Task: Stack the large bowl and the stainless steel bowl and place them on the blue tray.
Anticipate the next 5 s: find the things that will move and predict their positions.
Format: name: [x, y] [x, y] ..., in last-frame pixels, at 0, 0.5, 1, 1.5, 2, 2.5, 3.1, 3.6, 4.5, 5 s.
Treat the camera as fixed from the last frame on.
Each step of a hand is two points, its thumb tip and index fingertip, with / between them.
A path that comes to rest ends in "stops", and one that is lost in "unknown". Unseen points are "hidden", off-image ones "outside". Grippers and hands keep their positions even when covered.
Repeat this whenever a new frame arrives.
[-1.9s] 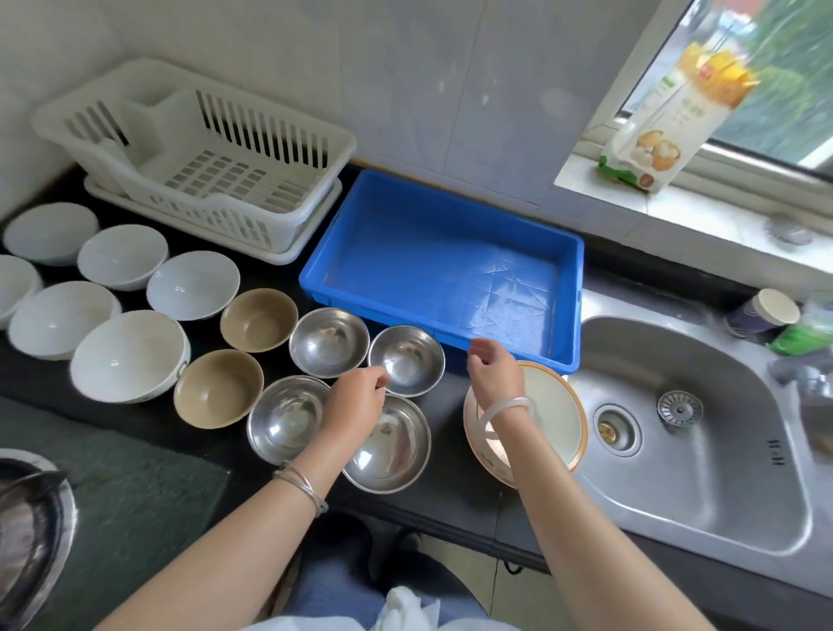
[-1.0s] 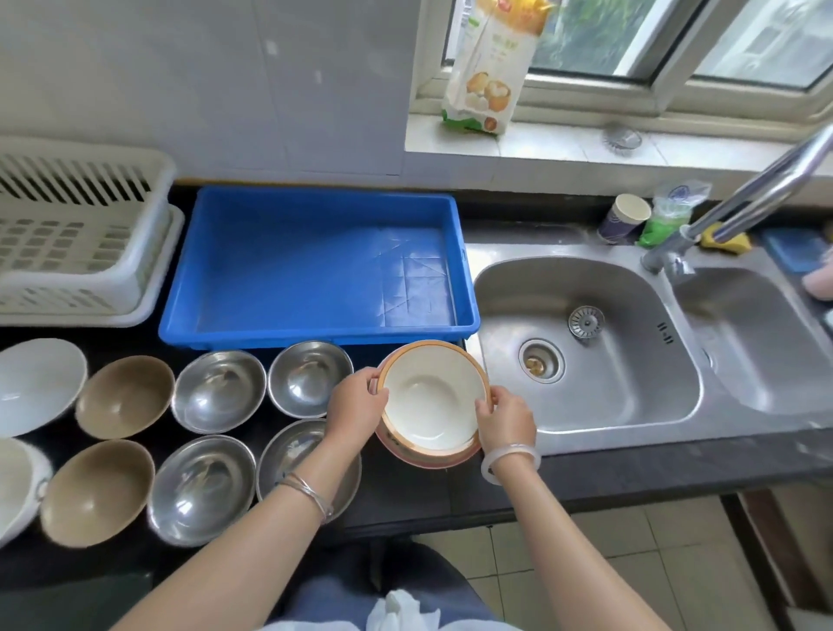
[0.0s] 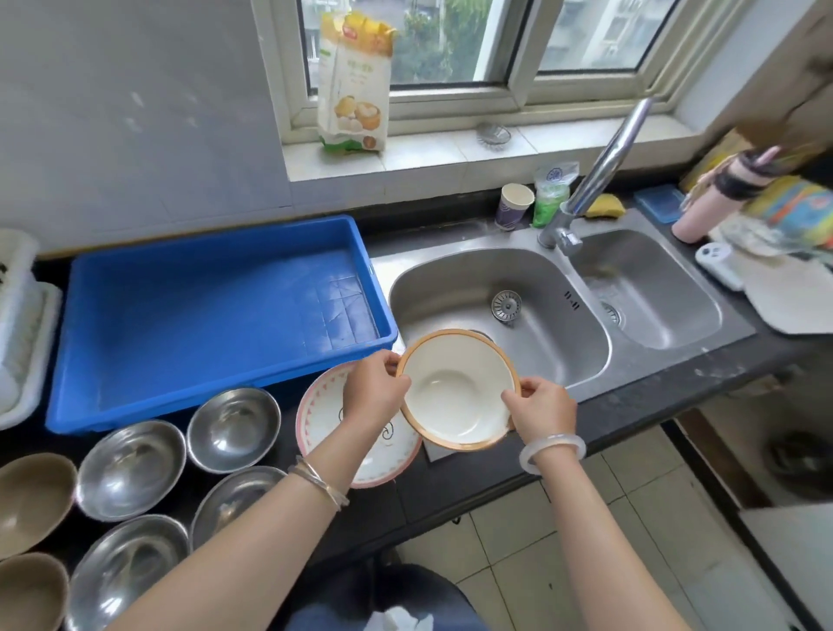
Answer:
orange-rimmed ceramic bowl: [457, 389] [488, 421] [483, 423] [490, 410] stops
large pink-rimmed elephant bowl: [354, 427] [354, 427] [354, 427] [354, 427] [367, 422] [366, 424] [276, 371] [190, 328] [177, 317] [156, 300]
left hand: [400, 376]/[404, 362] [442, 408]/[443, 396] [441, 409]/[439, 396] [424, 402]/[424, 388] [315, 428]/[311, 406] [310, 451]/[311, 424] [196, 379]/[194, 373] [137, 364]/[130, 348] [134, 354]/[140, 349] [122, 337]/[127, 331]
right hand: [510, 395]/[505, 401] [541, 429]/[531, 426] [533, 424]/[528, 421] [553, 407]/[543, 401] [404, 370]/[399, 368] [401, 369]/[388, 371] [330, 329]/[322, 326] [257, 308]/[241, 302] [227, 315]/[225, 318] [201, 304]/[208, 304]

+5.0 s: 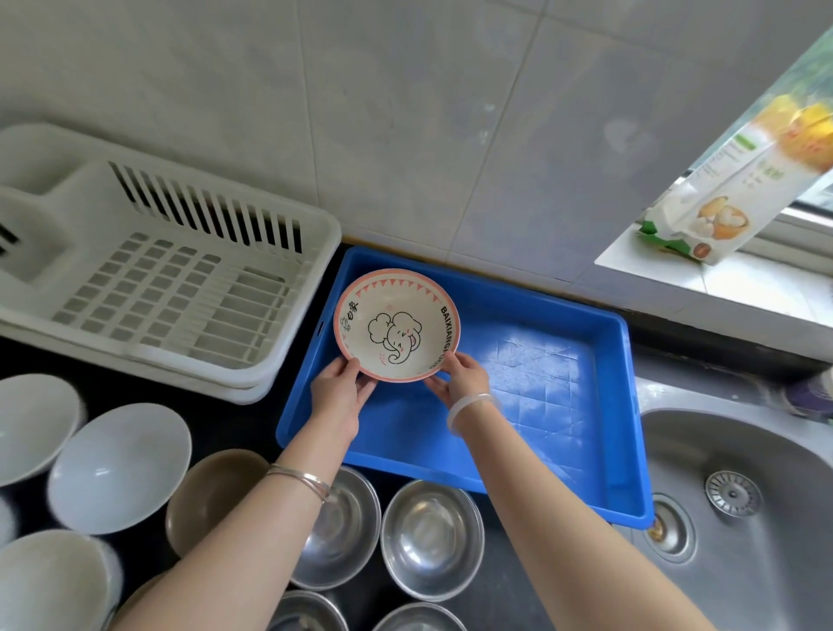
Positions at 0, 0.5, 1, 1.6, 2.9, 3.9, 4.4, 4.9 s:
orange-rimmed ceramic bowl: outside outside outside outside [423, 328] [397, 316] stops
large pink-rimmed elephant bowl: [396, 325] [401, 369] stops
stainless steel bowl: [419, 619] [419, 619] [419, 619] [419, 619] [419, 619] [419, 619] [419, 619] outside
left hand: [359, 359]/[360, 348] [373, 379]/[360, 355] [541, 530]/[547, 501] outside [370, 343]/[361, 319] [357, 338]/[362, 310] [366, 501]/[365, 471] [376, 621]/[394, 589]
right hand: [439, 356]/[439, 352] [446, 360]/[445, 354] [622, 538]/[610, 532] outside [480, 338]/[474, 322] [453, 323]/[453, 305] [495, 438]/[483, 439] [473, 529]/[468, 518]

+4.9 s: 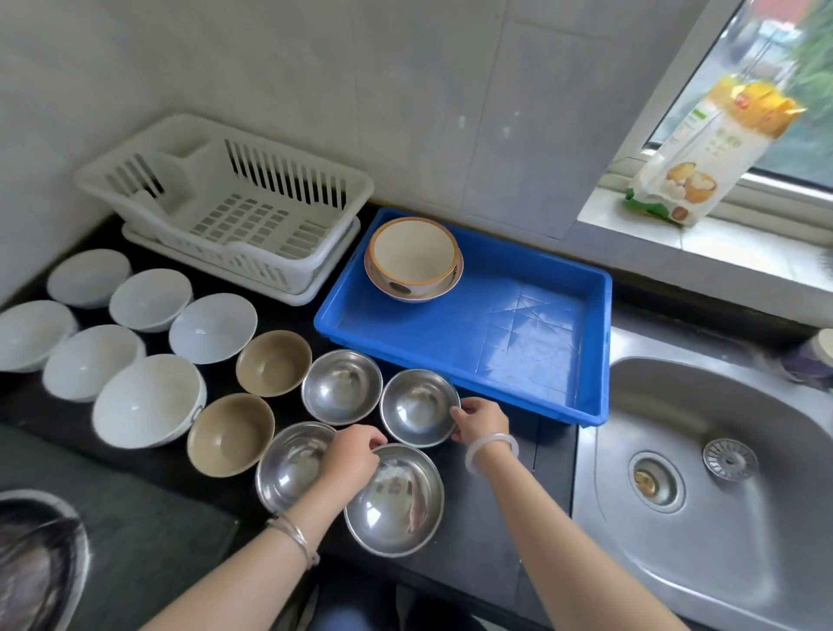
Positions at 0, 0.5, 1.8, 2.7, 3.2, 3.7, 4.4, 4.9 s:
stainless steel bowl: [420, 407] [441, 417] [449, 449] [509, 310] [500, 295] [499, 273] [497, 271] [491, 266]
stainless steel bowl: [393, 500] [409, 504] [442, 498] [501, 349] [493, 331] [494, 308] [493, 306] [498, 302]
left hand: [369, 450]/[386, 438] [386, 457]/[394, 448] [417, 433]/[419, 419] [473, 307]/[473, 304] [471, 301]/[469, 297] [474, 294]/[476, 287] [472, 291]/[469, 290] [421, 327]/[423, 321]
right hand: [453, 411]/[452, 407] [487, 427]/[480, 428] [482, 456]/[488, 454] [538, 319]/[538, 324] [526, 306]/[525, 310] [522, 289]/[524, 292] [524, 294]/[522, 292] [469, 316]/[459, 322]

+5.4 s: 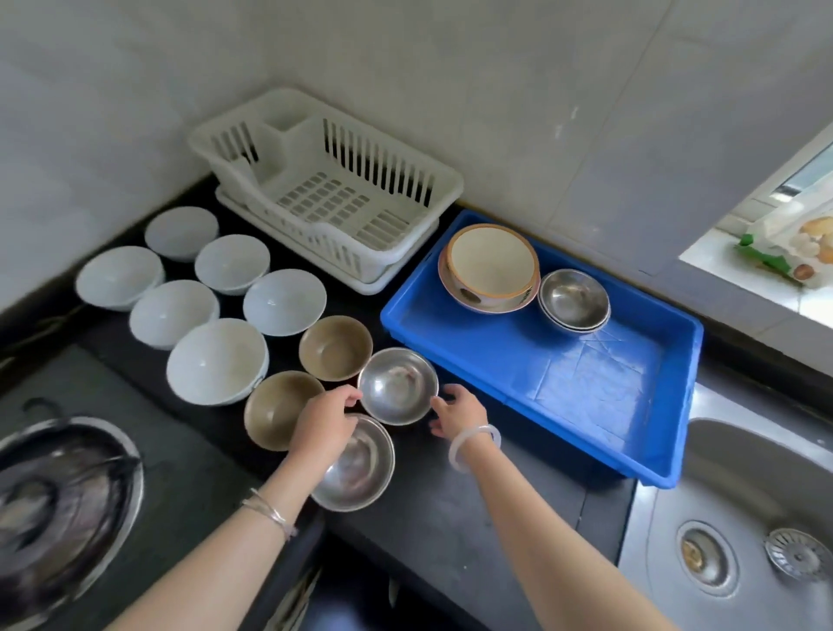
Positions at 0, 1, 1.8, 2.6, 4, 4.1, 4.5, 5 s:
stainless steel bowl: [397, 385] [424, 421] [423, 418] [591, 304] [578, 293] stops
stainless steel bowl: [351, 463] [401, 455] [418, 456] [582, 335] [575, 318] stops
left hand: [352, 414]/[359, 391] [381, 406]/[387, 397] [388, 415]/[387, 403] [556, 297]/[551, 293] [560, 314]/[550, 294] [546, 317]/[542, 307] [387, 359]/[392, 346] [266, 442]/[243, 414]
right hand: [433, 398]/[438, 389] [468, 425]/[461, 420] [461, 417]/[458, 411] [626, 322]/[621, 318] [632, 312]/[618, 313] [630, 315]/[609, 318] [474, 361]/[457, 366] [363, 358]/[368, 351]

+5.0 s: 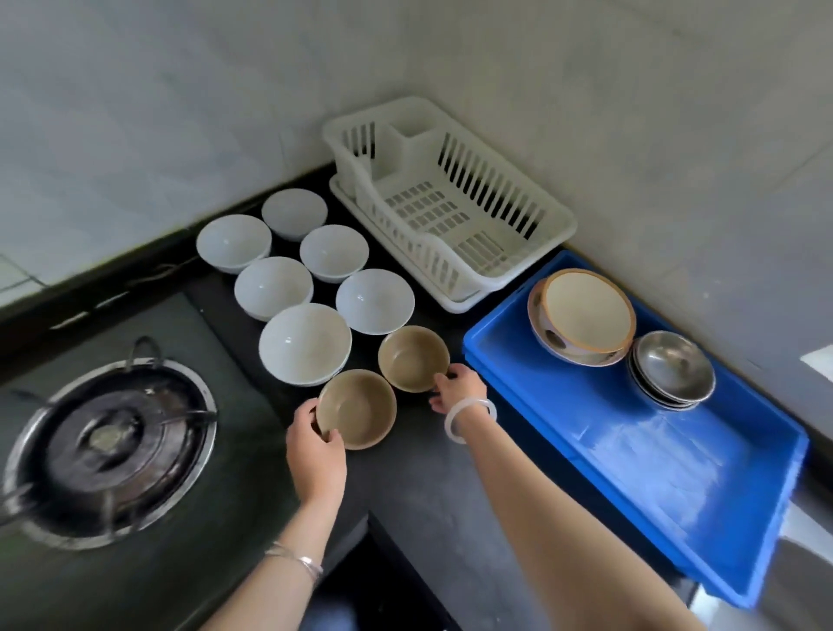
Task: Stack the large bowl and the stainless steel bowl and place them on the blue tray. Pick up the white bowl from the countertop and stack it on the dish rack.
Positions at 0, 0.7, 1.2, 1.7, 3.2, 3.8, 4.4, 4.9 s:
brown bowl: [414, 358] [401, 401] [388, 419] [469, 401] [710, 438] [715, 423] stops
brown bowl: [355, 409] [378, 442] [385, 457] [461, 439] hidden hidden hidden hidden
left hand: [333, 433]/[318, 401] [344, 424]/[351, 408] [350, 424]/[351, 414] [433, 392]/[437, 387] [696, 438]/[686, 423] [708, 431]/[695, 418] [694, 431]/[677, 419] [493, 373]/[496, 362]
right hand: [437, 375]/[441, 368] [440, 404]/[437, 398] [424, 419]/[433, 410] [508, 411]/[503, 403] [728, 478]/[724, 465] [730, 460]/[734, 451] [752, 476]/[733, 460] [544, 404]/[530, 401]

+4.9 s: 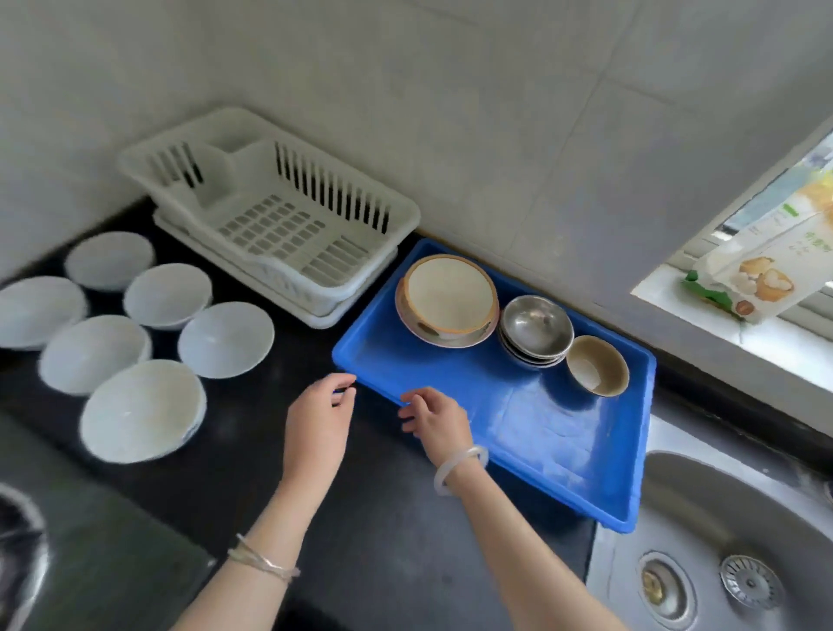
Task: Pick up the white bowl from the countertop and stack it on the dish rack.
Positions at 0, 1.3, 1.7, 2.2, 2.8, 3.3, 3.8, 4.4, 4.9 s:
white bowl: [225, 340] [144, 388] [145, 412] [151, 414] [196, 244] [276, 186] [273, 192] [264, 186] [233, 161]
white bowl with printed side: [142, 411] [146, 445] [87, 420] [139, 360] [202, 288] [281, 218] [276, 221] [270, 215] [226, 190]
left hand: [348, 387]/[352, 374] [79, 447]/[85, 430] [93, 450]/[95, 425] [85, 447]/[89, 419] [132, 254]/[126, 240] [229, 188]/[243, 183] [231, 199]/[245, 194] [230, 187]/[240, 189] [197, 180]/[203, 176]
right hand: [415, 400]/[399, 402] [186, 374]/[166, 376] [186, 394]/[179, 402] [178, 406]/[183, 389] [235, 254]/[225, 237] [298, 200]/[302, 198] [298, 206]/[295, 200] [289, 187]/[293, 193] [242, 171]/[230, 179]

